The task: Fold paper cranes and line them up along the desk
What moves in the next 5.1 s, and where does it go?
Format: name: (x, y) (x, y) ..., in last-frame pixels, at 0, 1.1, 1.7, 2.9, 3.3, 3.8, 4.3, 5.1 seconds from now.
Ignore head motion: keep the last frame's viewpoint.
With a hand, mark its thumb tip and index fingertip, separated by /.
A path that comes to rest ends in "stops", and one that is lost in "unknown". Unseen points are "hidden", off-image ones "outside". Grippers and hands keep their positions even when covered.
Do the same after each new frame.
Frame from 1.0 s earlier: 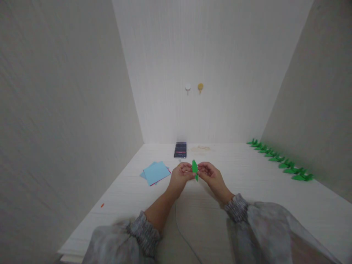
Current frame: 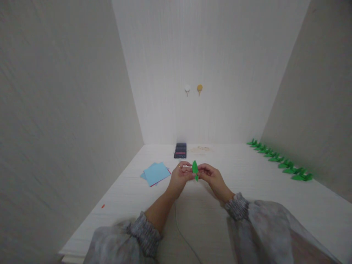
left hand: (197, 175)/(191, 166) (195, 172)/(195, 171) (197, 173)/(195, 173) (199, 174)/(189, 166) (196, 172)/(187, 164) (196, 173)/(188, 163) (195, 172)/(194, 176) (192, 165)/(193, 168)

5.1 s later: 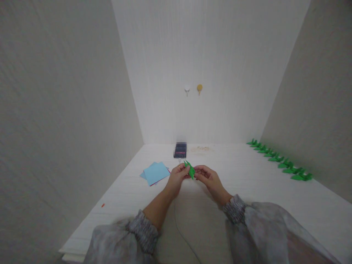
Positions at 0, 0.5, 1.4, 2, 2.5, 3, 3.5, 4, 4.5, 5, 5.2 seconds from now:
green paper crane: (191, 171) (193, 173) (193, 177) (192, 178) (193, 178) (193, 178) (193, 178) (194, 178) (192, 183) stops
left hand: (191, 166)/(192, 169) (192, 168)/(194, 168) (197, 174)/(196, 174) (198, 173)/(196, 175) (197, 173)/(196, 176) (198, 175)/(196, 177) (199, 175)/(195, 177) (200, 174)/(195, 176) (198, 177)/(194, 178) (196, 174)/(191, 177) (196, 175)/(191, 177)
right hand: (195, 174)/(194, 169) (198, 171)/(196, 172) (199, 171)/(199, 174) (198, 172)/(197, 174) (198, 170)/(198, 175) (198, 171)/(198, 174) (199, 169)/(198, 174) (199, 171)/(199, 175) (194, 174)/(196, 174) stops

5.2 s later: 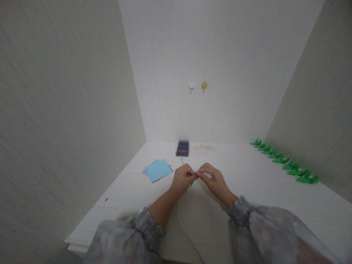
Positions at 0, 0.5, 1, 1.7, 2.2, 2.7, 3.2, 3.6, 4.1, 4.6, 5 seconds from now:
green paper crane: (192, 183) (195, 182) (197, 182) (195, 176) (194, 168) (196, 172) (196, 173) (195, 168) (195, 169) (195, 167) (195, 165)
left hand: (199, 175)/(193, 176) (202, 177)/(195, 176) (202, 176)/(199, 176) (199, 176)/(195, 175) (196, 170)/(194, 165) (195, 170)/(193, 169) (194, 169)/(194, 177) (191, 165)/(192, 172) (192, 165)/(191, 175) (190, 163)/(191, 174) (189, 162)/(191, 170)
right hand: (198, 173)/(198, 176) (200, 172)/(200, 175) (198, 172)/(199, 173) (204, 165)/(200, 168) (198, 170)/(197, 170) (199, 168)/(195, 172) (198, 169)/(198, 178) (198, 165)/(196, 171) (197, 165)/(196, 176) (199, 163)/(202, 176) (201, 165)/(201, 172)

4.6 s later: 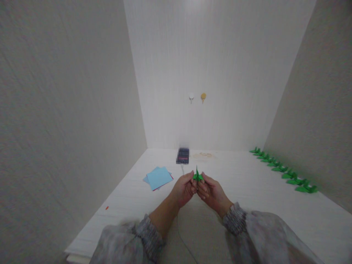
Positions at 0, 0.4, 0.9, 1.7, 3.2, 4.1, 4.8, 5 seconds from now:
left hand: (192, 171)/(193, 182) (191, 171)/(193, 179) (191, 170)/(192, 179) (192, 169)/(192, 175) (196, 173)/(199, 180) (194, 172)/(195, 179) (197, 177)/(194, 181) (197, 176)/(196, 179)
right hand: (201, 172)/(204, 185) (204, 174)/(203, 181) (206, 171)/(205, 183) (202, 175)/(198, 171) (202, 177)/(199, 173) (205, 176)/(201, 174) (208, 174)/(203, 172) (207, 173)/(204, 172)

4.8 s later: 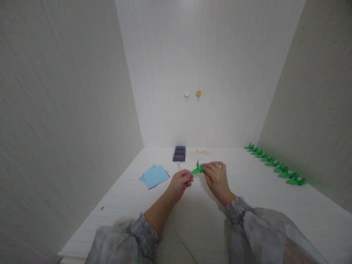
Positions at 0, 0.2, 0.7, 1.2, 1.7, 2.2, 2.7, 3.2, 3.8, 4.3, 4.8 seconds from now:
left hand: (193, 174)/(191, 178) (193, 173)/(192, 176) (197, 175)/(196, 180) (188, 169)/(192, 177) (190, 171)/(190, 175) (192, 173)/(192, 177) (192, 173)/(190, 177) (191, 173)/(188, 177) (191, 173)/(188, 176) (192, 173)/(189, 177) (195, 174)/(192, 179)
right hand: (204, 171)/(200, 168) (204, 170)/(200, 168) (201, 172)/(198, 171) (198, 173)/(193, 170) (200, 173)/(196, 170) (199, 173)/(195, 171) (202, 171)/(200, 172) (200, 172)/(197, 169) (201, 171)/(200, 167) (203, 172)/(202, 177) (198, 174)/(195, 173)

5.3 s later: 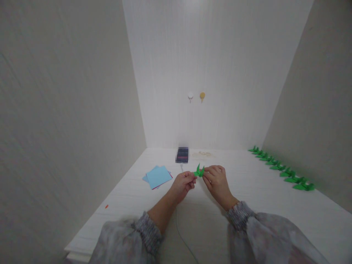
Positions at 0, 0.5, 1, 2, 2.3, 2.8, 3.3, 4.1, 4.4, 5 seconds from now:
green paper crane: (199, 172) (200, 171) (198, 174) (195, 178) (195, 181) (195, 181) (196, 183) (200, 183) (197, 180) (198, 183)
left hand: (196, 175)/(194, 179) (194, 173)/(191, 177) (193, 171)/(193, 170) (196, 176)/(194, 175) (199, 180)/(196, 176) (197, 178)/(195, 178) (197, 179)/(195, 179) (200, 181)/(199, 178) (198, 179)/(196, 176) (198, 182)/(196, 178)

